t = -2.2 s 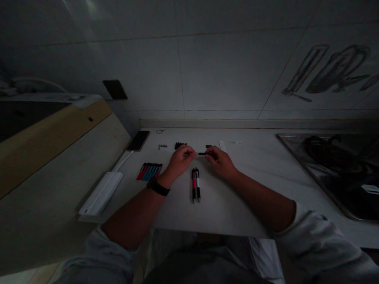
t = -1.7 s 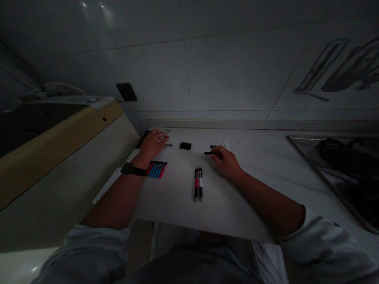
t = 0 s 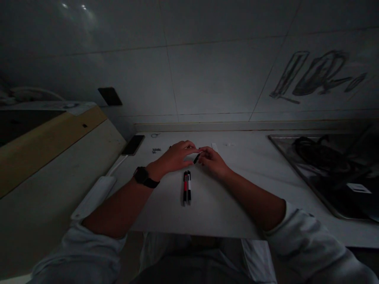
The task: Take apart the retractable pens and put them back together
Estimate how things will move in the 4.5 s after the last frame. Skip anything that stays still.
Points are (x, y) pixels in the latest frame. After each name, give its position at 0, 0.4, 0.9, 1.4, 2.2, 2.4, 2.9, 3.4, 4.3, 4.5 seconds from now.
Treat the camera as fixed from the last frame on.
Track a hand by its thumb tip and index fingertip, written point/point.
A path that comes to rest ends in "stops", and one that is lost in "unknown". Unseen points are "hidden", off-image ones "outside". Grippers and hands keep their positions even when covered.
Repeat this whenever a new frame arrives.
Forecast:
white and black retractable pen: (189, 186) (189, 186) (189, 186) (189, 186) (202, 183) (202, 169) (196, 156) (195, 151) stops
black pen grip section: (197, 159) (189, 149) (181, 149) (180, 149) hidden hidden hidden hidden hidden hidden
left hand: (193, 163)/(202, 153) (188, 156)/(193, 147) (180, 154)/(184, 148) (181, 150)/(186, 143) (190, 154)/(194, 152) (191, 157)/(194, 154) (192, 156)/(192, 155) (186, 152)/(187, 148) stops
right hand: (198, 159)/(198, 152) (200, 156)/(201, 149) (200, 156)/(199, 151) (199, 158)/(197, 155) (195, 177)/(195, 172) (201, 170)/(197, 165) (202, 159)/(200, 152) (205, 154)/(204, 153) stops

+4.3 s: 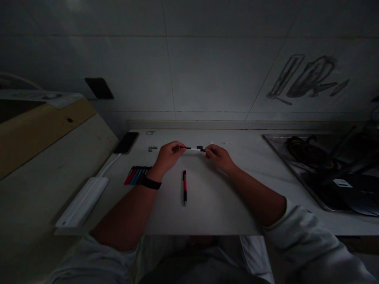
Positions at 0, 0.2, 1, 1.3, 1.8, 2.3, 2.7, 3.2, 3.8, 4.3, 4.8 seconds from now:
white and black retractable pen: (194, 149) (194, 149) (194, 150) (194, 151) (195, 151) (184, 141) (188, 156) (184, 150) (179, 154) (155, 175) (154, 176)
left hand: (185, 149)/(185, 148) (185, 149)/(185, 148) (185, 149)/(185, 148) (185, 150)/(185, 148) (187, 150)/(187, 149) (178, 141)/(177, 139) (187, 154)/(185, 150) (184, 148)/(184, 145) (179, 148)/(178, 146) (159, 167)/(160, 166) (160, 170)/(158, 167)

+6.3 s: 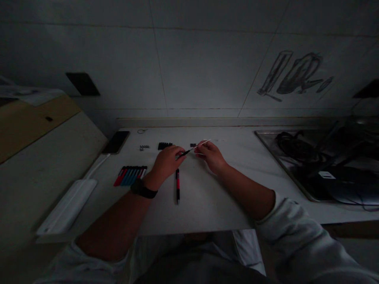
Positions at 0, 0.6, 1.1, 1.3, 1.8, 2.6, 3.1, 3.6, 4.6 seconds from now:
black pen grip section: (184, 154) (183, 152) (183, 151) (184, 152) (183, 151) (182, 150) (185, 148) (176, 141) (177, 141)
thin white ink refill: (200, 145) (199, 145) (210, 140) (209, 145) stops
left hand: (184, 157)/(185, 153) (185, 154)/(183, 151) (185, 154)/(183, 151) (185, 154)/(184, 152) (184, 155)/(183, 152) (184, 153)/(182, 151) (188, 152)/(184, 149) (179, 143)/(178, 142) (179, 144)/(179, 143)
right hand: (198, 145)/(200, 146) (198, 146)/(199, 146) (214, 143)/(212, 138) (212, 145)/(211, 142) (213, 146)/(211, 145) (211, 144)/(208, 142) (190, 151)/(190, 151) (200, 131)/(200, 132) (199, 144)/(197, 144)

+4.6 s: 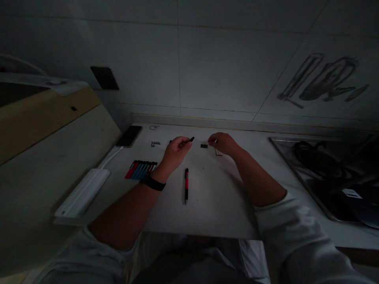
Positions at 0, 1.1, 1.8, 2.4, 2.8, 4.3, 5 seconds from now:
black pen grip section: (189, 140) (191, 142) (191, 143) (193, 147) (196, 154) (201, 151) (201, 151)
left hand: (192, 143)/(191, 143) (193, 146)/(192, 144) (193, 146)/(192, 144) (194, 149)/(194, 147) (196, 155)/(197, 154) (195, 153)/(195, 152) (195, 151)/(195, 153)
right hand: (210, 145)/(208, 145) (245, 144)/(242, 143) (241, 146)/(239, 145) (242, 131)/(242, 130) (200, 157)/(201, 152) (204, 153)/(204, 151) (204, 154)/(204, 152)

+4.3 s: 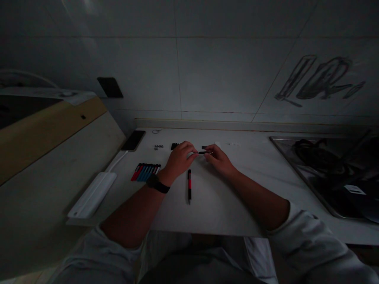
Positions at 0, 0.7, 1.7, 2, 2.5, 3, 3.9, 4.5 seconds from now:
black pen grip section: (203, 152) (203, 152) (203, 154) (202, 156) (202, 156) (202, 155) (191, 147) (185, 147)
small silver pen tip: (196, 153) (197, 152) hidden hidden hidden (159, 149) stops
left hand: (197, 154)/(197, 154) (197, 152)/(196, 155) (158, 145)/(159, 146) (158, 147)/(159, 148) (157, 147)/(159, 146) (197, 160)/(203, 152) (188, 153)/(193, 145) (184, 152)/(186, 146)

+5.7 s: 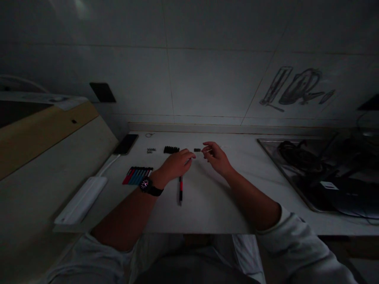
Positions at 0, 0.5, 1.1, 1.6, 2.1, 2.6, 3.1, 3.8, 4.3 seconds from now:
red and black retractable pen: (181, 189) (181, 189) (181, 189) (181, 189) (181, 189) (181, 189) (177, 182) (190, 161) (193, 160)
left hand: (191, 160)/(196, 159) (188, 164)/(190, 163) (188, 165)/(190, 165) (189, 166)/(191, 164) (163, 140)/(161, 129) (150, 147)/(151, 146) (185, 181)/(181, 181) (186, 163)/(186, 160) (187, 162)/(187, 161)
right hand: (204, 153)/(203, 146) (201, 168)/(196, 166) (200, 169)/(196, 169) (201, 169)/(196, 168) (200, 169)/(195, 169) (200, 169)/(195, 169) (197, 169)/(193, 167) (201, 160)/(200, 162) (201, 161)/(200, 159)

